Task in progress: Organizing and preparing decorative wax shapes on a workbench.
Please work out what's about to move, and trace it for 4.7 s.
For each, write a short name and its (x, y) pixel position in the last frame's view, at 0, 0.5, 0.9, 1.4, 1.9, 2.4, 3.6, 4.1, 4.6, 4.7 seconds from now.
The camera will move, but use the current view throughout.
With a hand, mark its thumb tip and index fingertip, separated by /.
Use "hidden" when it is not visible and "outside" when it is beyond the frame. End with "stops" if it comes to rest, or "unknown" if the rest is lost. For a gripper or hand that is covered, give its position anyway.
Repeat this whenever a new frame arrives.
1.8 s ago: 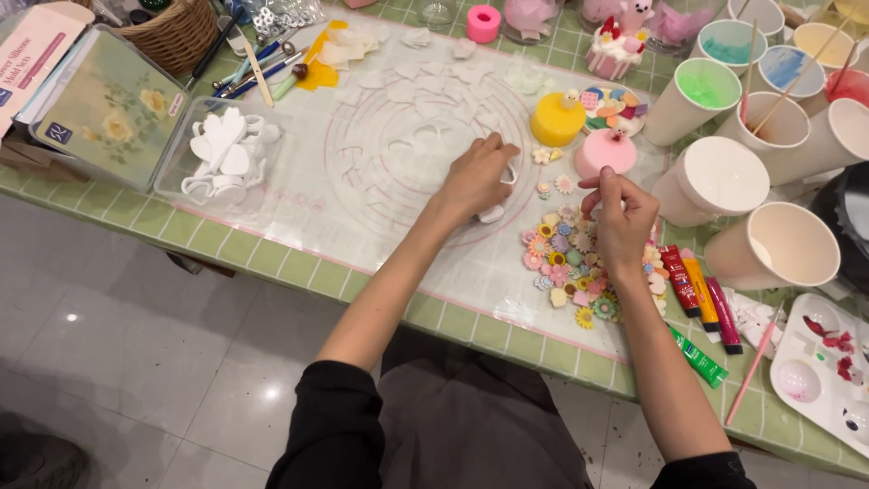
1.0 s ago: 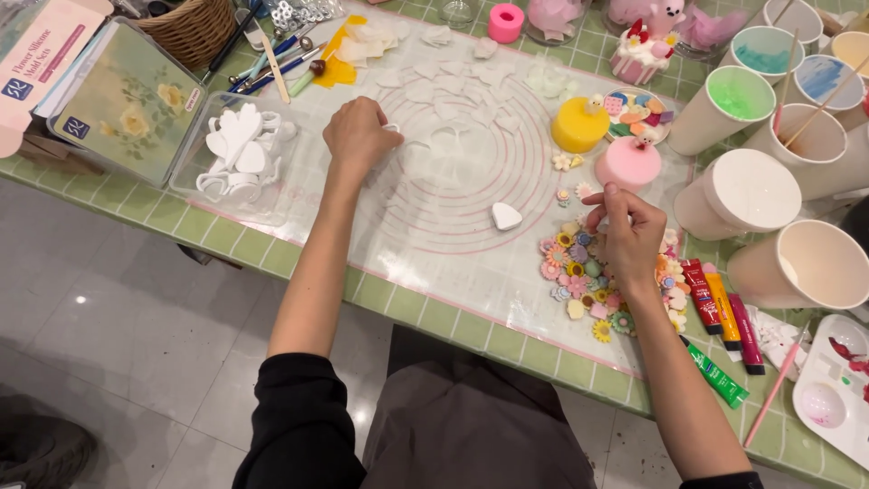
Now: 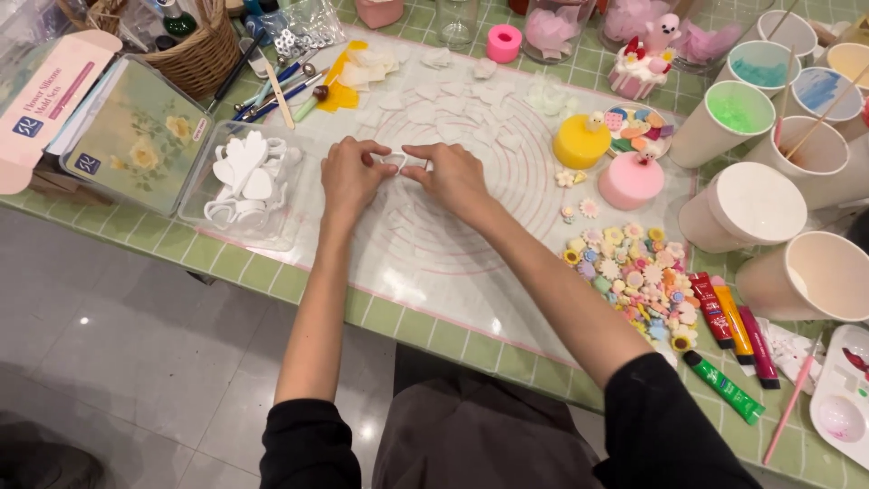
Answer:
white petal-shaped outline cutter: (394, 162) (391, 160) (394, 160) (394, 161) (393, 157) (393, 161) (397, 162) (397, 169) (389, 143) (388, 142)
left hand: (396, 171)/(386, 154) (393, 169)/(384, 157) (384, 160)/(386, 156) (389, 165)/(384, 157) (389, 161)/(380, 157) (398, 178)/(386, 155) (397, 178)/(395, 155) (392, 171)/(392, 153) (390, 141)/(390, 144) (389, 138)/(393, 142)
right hand: (400, 172)/(403, 149) (397, 173)/(406, 157) (395, 175)/(409, 162) (395, 177)/(410, 164) (392, 171)/(406, 161) (409, 190)/(409, 179) (411, 201)/(408, 189) (392, 199)/(400, 190) (393, 201)/(393, 185) (393, 202)/(393, 184)

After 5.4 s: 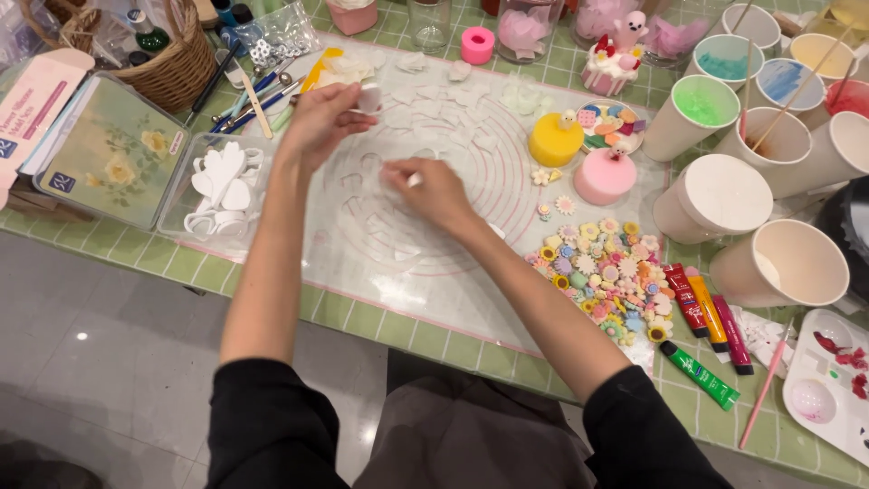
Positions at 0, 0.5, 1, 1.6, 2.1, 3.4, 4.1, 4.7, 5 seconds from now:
white petal-shaped outline cutter: (368, 99) (558, 114) (556, 140) (568, 141) (584, 154) (506, 203) (529, 168) (531, 160) (525, 171)
white silicone petal mold half: (414, 179) (588, 167) (583, 182) (577, 200) (589, 205) (583, 202) (572, 179) stops
thin translucent wax petal: (368, 101) (555, 120) (556, 144) (568, 146) (581, 158) (563, 171) (570, 176) stops
left hand: (355, 87)/(367, 98) (541, 107)/(556, 111) (544, 131)/(560, 142) (559, 141)/(570, 154) (573, 157)/(576, 159) (553, 175)/(551, 173) (560, 183)/(555, 177) (561, 177)/(548, 166) (558, 179)/(551, 170)
right hand: (383, 182)/(384, 170) (565, 140)/(567, 112) (569, 166)/(565, 138) (587, 161)/(565, 142) (585, 171)/(578, 143) (593, 167)/(570, 158) (597, 164)/(568, 150) (568, 183)/(564, 152) (569, 183)/(558, 157)

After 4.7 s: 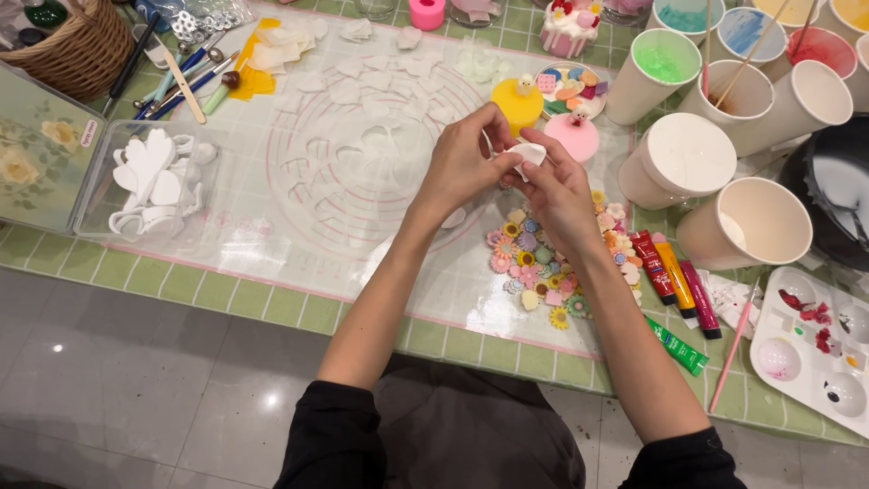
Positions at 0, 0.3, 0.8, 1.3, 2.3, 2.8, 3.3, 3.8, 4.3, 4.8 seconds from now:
white petal-shaped outline cutter: (486, 141) (481, 154) (474, 172) (468, 189) hidden hidden hidden hidden hidden hidden
white silicone petal mold half: (452, 217) (452, 217) (452, 217) (454, 213) (548, 144) (564, 137) (552, 134) (550, 144) (544, 142) (552, 131)
white silicone petal mold half: (528, 158) (526, 161) (522, 162) (537, 150) (543, 156) (558, 151) (546, 147) (547, 156) (543, 153) (548, 145)
left hand: (518, 157)/(504, 146) (516, 160)/(508, 150) (508, 161)/(504, 150) (444, 227)/(450, 205) (549, 167)/(552, 113) (550, 159)/(545, 110) (541, 152)/(543, 107) (555, 156)/(546, 143) (546, 148)/(540, 141) (551, 155)/(551, 96)
right hand: (527, 163)/(521, 130) (528, 163)/(515, 136) (523, 165)/(514, 139) (567, 139)/(536, 123) (577, 140)/(543, 119) (569, 145)/(561, 108) (544, 154)/(547, 121) (545, 154)/(543, 143) (542, 154)/(540, 139) (543, 156)/(554, 125)

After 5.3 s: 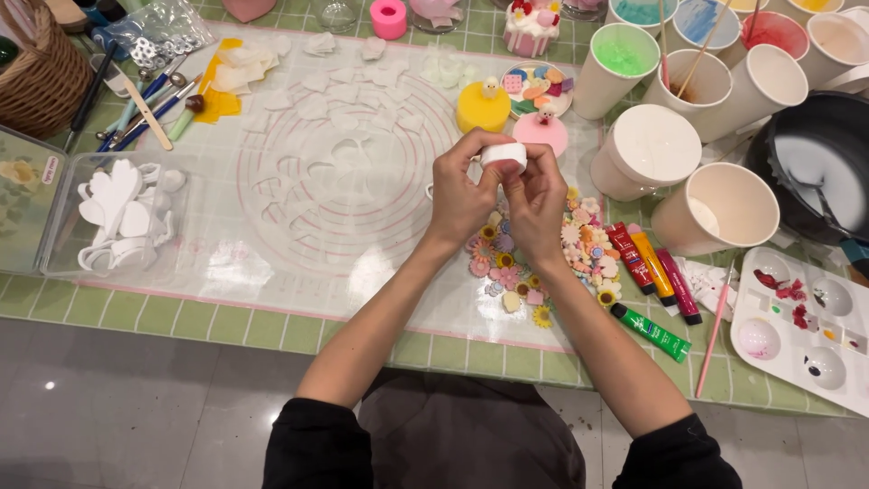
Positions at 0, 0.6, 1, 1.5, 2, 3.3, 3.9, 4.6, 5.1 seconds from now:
white silicone petal mold half: (504, 152) (503, 145) (485, 149) (493, 155) (485, 143) (484, 151) (491, 154) (465, 156) (441, 142)
white silicone petal mold half: (504, 162) (503, 156) (487, 158) (495, 163) (488, 151) (493, 154) (503, 156) (502, 161) (538, 181)
thin translucent wax petal: hidden hidden hidden hidden hidden hidden hidden (499, 157) (482, 143)
left hand: (505, 158)/(510, 143) (511, 162)/(512, 135) (499, 168)/(493, 145) (500, 170)/(497, 148) (498, 156)/(494, 138) (481, 146)/(471, 129) (490, 148)/(490, 139) (496, 156)/(496, 140) (474, 137)/(471, 121)
right hand: (505, 164)/(509, 152) (505, 165)/(514, 135) (485, 184)/(498, 138) (497, 174)/(501, 161) (494, 169)/(494, 153) (510, 153)/(488, 124) (510, 158)/(498, 134) (518, 159)/(506, 140) (505, 164)/(507, 163)

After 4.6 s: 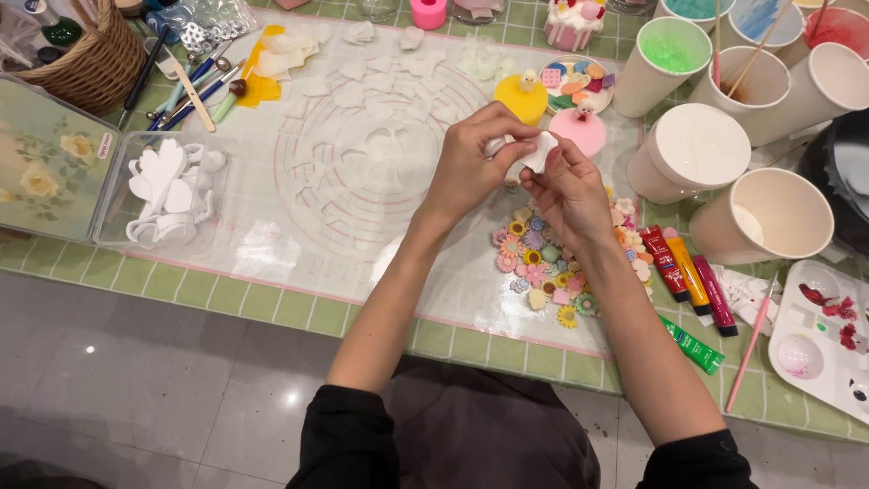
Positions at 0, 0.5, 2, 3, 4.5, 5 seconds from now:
white petal-shaped outline cutter: (475, 192) (475, 192) (475, 192) (475, 192) (474, 159) (355, 124)
white silicone petal mold half: (500, 147) (476, 131) (472, 141) (359, 109) (467, 219) (467, 219)
white silicone petal mold half: (538, 153) (574, 175) (578, 196) (569, 189) (567, 192) (562, 187)
thin translucent wax petal: (535, 149) (518, 134) (530, 140) (397, 105) hidden hidden
left hand: (532, 147)/(534, 131) (510, 128)/(508, 111) (519, 137)/(513, 149) (392, 99)/(385, 98) (481, 170)/(481, 146) (366, 132)/(351, 115)
right hand: (555, 152)/(543, 133) (541, 157)/(543, 156) (536, 156)/(545, 141) (542, 156)/(533, 165) (538, 163)/(532, 173) (529, 165)/(524, 171)

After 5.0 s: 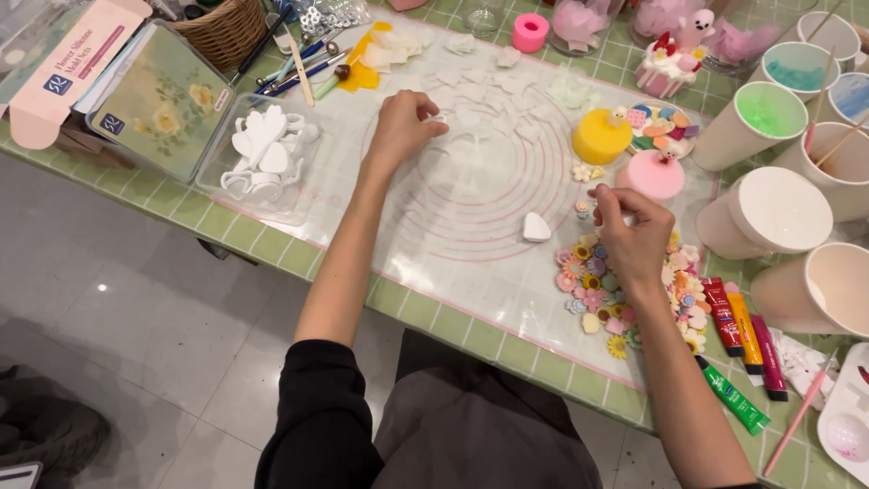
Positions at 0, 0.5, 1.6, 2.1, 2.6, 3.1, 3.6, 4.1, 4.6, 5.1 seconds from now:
white petal-shaped outline cutter: (437, 121) (435, 125) (435, 125) (437, 129) (439, 133) (439, 144) (433, 147) (433, 145) (436, 143) (438, 136)
left hand: (443, 131)/(432, 113) (445, 134)/(437, 120) (440, 143)/(441, 114) (441, 149)/(440, 122) (429, 135)/(429, 128) (430, 149)/(425, 142) (424, 151)/(423, 144) (425, 152)/(424, 142) (434, 159)/(425, 136) (433, 146)/(426, 133)
right hand: (601, 190)/(592, 196) (518, 124)/(509, 112) (454, 133)/(451, 116) (448, 138)/(450, 128) (437, 150)/(452, 132) (441, 161)/(457, 147) (433, 165)/(451, 148) (429, 162)/(449, 147) (452, 167)/(446, 163) (445, 165)/(456, 175)

